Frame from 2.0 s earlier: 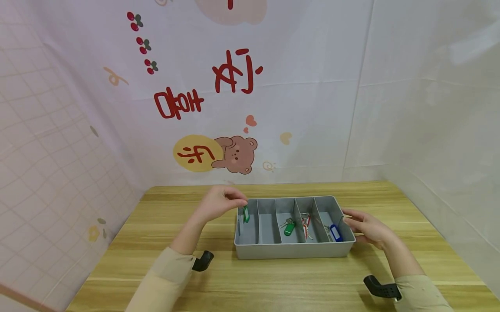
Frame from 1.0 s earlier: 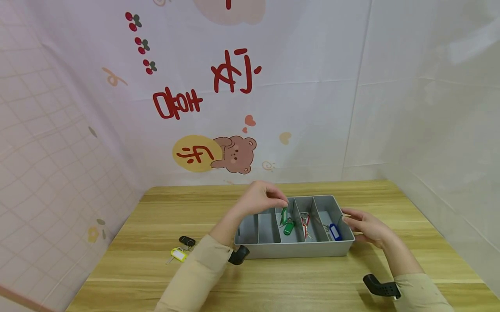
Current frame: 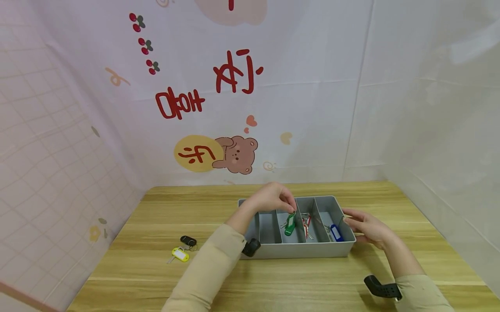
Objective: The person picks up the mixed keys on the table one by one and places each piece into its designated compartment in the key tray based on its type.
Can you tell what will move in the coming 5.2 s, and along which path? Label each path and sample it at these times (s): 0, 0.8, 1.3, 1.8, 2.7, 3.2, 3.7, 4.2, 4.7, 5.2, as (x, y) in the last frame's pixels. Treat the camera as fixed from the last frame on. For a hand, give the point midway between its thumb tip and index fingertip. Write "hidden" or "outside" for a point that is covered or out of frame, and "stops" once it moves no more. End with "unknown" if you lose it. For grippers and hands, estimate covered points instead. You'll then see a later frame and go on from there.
key with green tag: (291, 222) (287, 234) stops
left hand: (295, 213) (293, 210) (292, 209) (288, 206) (281, 207) (269, 209) (254, 210) (235, 212) (220, 216) (202, 220)

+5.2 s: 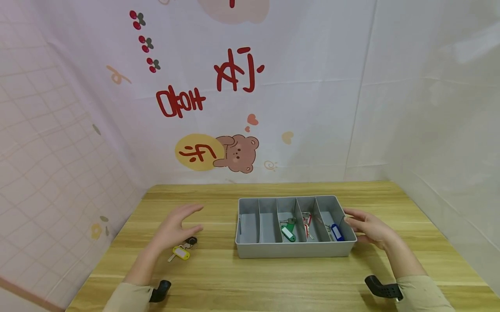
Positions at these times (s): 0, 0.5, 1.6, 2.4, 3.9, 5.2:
key with black tag: (191, 240) (191, 240) (190, 240) (191, 241) (198, 230) (215, 223)
left hand: (203, 219) (195, 229) (192, 241) (191, 243) (194, 230) (212, 217)

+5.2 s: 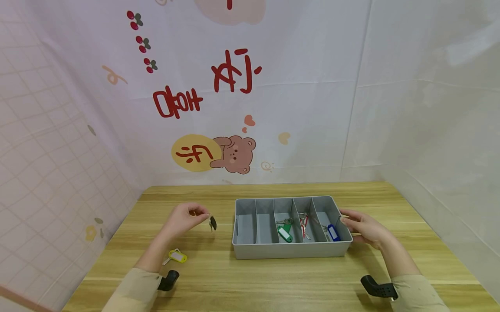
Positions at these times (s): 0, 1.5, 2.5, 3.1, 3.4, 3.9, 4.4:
key with black tag: (212, 224) (242, 211) (260, 209) (266, 213) (266, 215) (266, 224) (266, 224)
left hand: (209, 217) (240, 204) (259, 199) (267, 204) (267, 207) (265, 206) (262, 203)

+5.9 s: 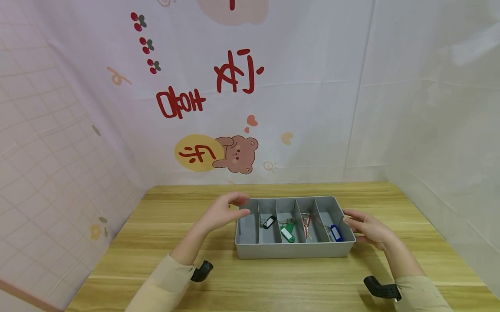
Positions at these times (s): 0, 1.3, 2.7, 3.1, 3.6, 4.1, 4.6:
left hand: (250, 207) (225, 216) (186, 231) (182, 241) (179, 248) (178, 253) (177, 253)

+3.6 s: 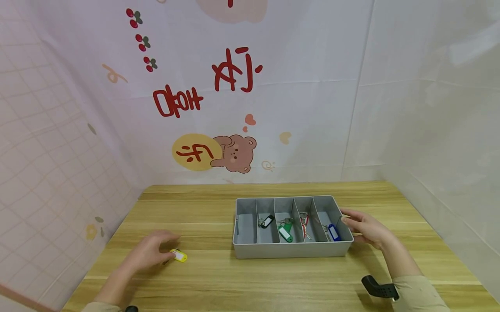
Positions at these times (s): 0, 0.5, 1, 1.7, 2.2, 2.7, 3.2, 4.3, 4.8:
key with yellow tag: (179, 256) (178, 255) (177, 257) (173, 259) (170, 253) (174, 246) (181, 240) (196, 231) (202, 223)
left hand: (176, 249) (175, 253) (175, 254) (173, 252) (172, 243) (175, 237) (179, 233) (194, 222) (201, 214)

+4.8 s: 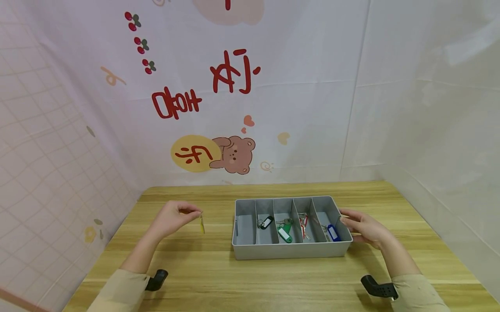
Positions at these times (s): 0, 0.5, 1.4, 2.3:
key with yellow tag: (202, 224) (208, 219) (222, 211) (239, 214)
left hand: (200, 215) (206, 209) (219, 199) (237, 204)

